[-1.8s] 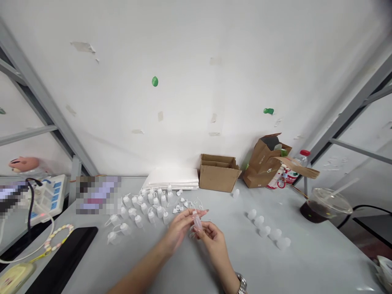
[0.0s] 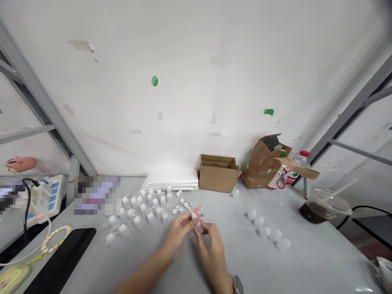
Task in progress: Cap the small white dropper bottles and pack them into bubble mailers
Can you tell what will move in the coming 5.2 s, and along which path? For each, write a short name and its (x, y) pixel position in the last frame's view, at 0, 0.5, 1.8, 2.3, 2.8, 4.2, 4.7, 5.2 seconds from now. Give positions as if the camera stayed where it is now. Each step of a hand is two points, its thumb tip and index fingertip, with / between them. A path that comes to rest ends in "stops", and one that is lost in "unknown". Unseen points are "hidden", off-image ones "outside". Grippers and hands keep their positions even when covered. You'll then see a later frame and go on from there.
left hand: (198, 217)/(200, 207) (198, 220)/(205, 214) stops
right hand: (198, 231)/(197, 224) (196, 230)/(196, 231) (195, 230)/(194, 230) (194, 230)/(194, 231) (194, 231)/(195, 233) (195, 230)/(195, 233) (194, 230)/(193, 226) (195, 230)/(192, 227)

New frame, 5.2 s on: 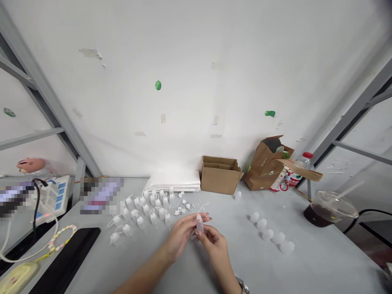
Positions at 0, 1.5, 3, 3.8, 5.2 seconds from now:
right hand: (197, 231)/(194, 228) (197, 232)/(198, 235) (204, 233)/(202, 229) (204, 234)/(200, 232) (198, 231)/(199, 236)

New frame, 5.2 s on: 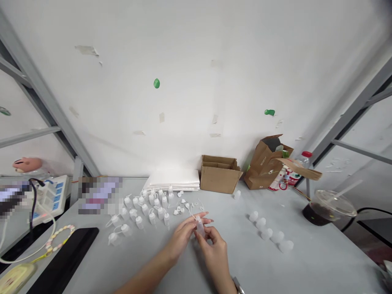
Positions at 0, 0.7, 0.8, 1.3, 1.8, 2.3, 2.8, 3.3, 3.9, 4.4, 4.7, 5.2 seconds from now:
left hand: (198, 221)/(207, 213) (201, 227)/(206, 211) (199, 223)/(206, 211) (198, 224)/(207, 216) (202, 224)/(207, 212) (198, 221)/(206, 217) (193, 221)/(206, 218) (194, 220)/(206, 215) (194, 219)/(206, 214) (192, 219)/(201, 218) (193, 218)/(203, 213) (195, 213)/(203, 208)

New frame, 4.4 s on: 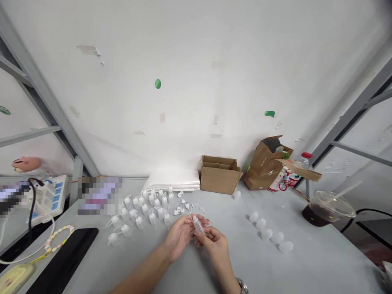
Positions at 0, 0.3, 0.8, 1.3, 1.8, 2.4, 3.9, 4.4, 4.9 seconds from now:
small translucent dropper bottle: (198, 226) (200, 224) (199, 223) (201, 225) (200, 225) (201, 223) (199, 222) (200, 236) (192, 249)
left hand: (193, 220)/(202, 218) (193, 218)/(203, 214) (195, 213)/(203, 208) unknown
right hand: (196, 230)/(198, 235) (202, 226)/(200, 237) (202, 226)/(198, 233) (206, 225)/(197, 234) (205, 225)/(197, 238) (206, 225)/(197, 233) (203, 226)/(197, 231) (201, 245)/(201, 242) (196, 259)/(195, 254)

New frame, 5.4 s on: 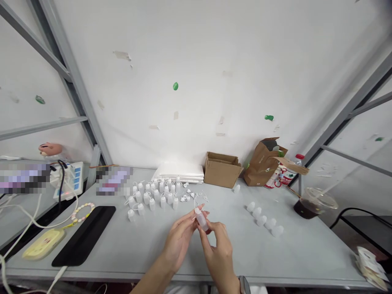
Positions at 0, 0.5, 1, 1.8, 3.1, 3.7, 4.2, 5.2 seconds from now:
small translucent dropper bottle: (201, 219) (184, 211) (195, 217) (201, 219) (175, 223) (179, 219) (181, 225) (182, 223)
white needle-tip cap: hidden hidden hidden hidden (192, 194) (188, 213) (187, 218) (187, 220)
left hand: (195, 215)/(203, 206) (180, 210)/(186, 199) (191, 213)/(197, 204) (194, 218)/(202, 207) (180, 224)/(179, 221) (178, 223)/(180, 213) (183, 224)/(187, 222) (183, 227)/(184, 220)
right hand: (204, 229)/(203, 226) (188, 219)/(186, 216) (200, 223)/(196, 219) (202, 226)/(203, 229) (192, 195)/(190, 196) (188, 216)/(189, 213) (187, 220)/(186, 218) (188, 221)/(185, 220)

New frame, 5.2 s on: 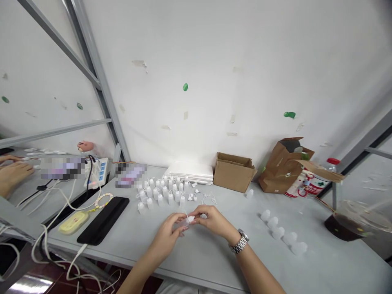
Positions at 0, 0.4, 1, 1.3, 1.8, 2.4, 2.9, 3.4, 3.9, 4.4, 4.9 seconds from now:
white needle-tip cap: (190, 219) (191, 216) (192, 215) (188, 217) (188, 216) (192, 213) (193, 214) (190, 211) stops
left hand: (186, 226)/(188, 219) (186, 223)/(188, 213) (182, 218)/(179, 222) (176, 216)/(174, 219) (178, 221)/(184, 214) (186, 219)/(188, 220) (186, 220)/(188, 217) (185, 219)/(187, 221) (187, 219)/(188, 222) stops
right hand: (190, 220)/(188, 219) (191, 216)/(191, 218) (190, 217)/(189, 216) (187, 218)/(186, 219) (188, 214)/(189, 221) (192, 209)/(193, 215) (194, 204)/(196, 219) (203, 196)/(199, 198) (198, 200)/(197, 206) (196, 202)/(194, 206) (194, 204)/(194, 209)

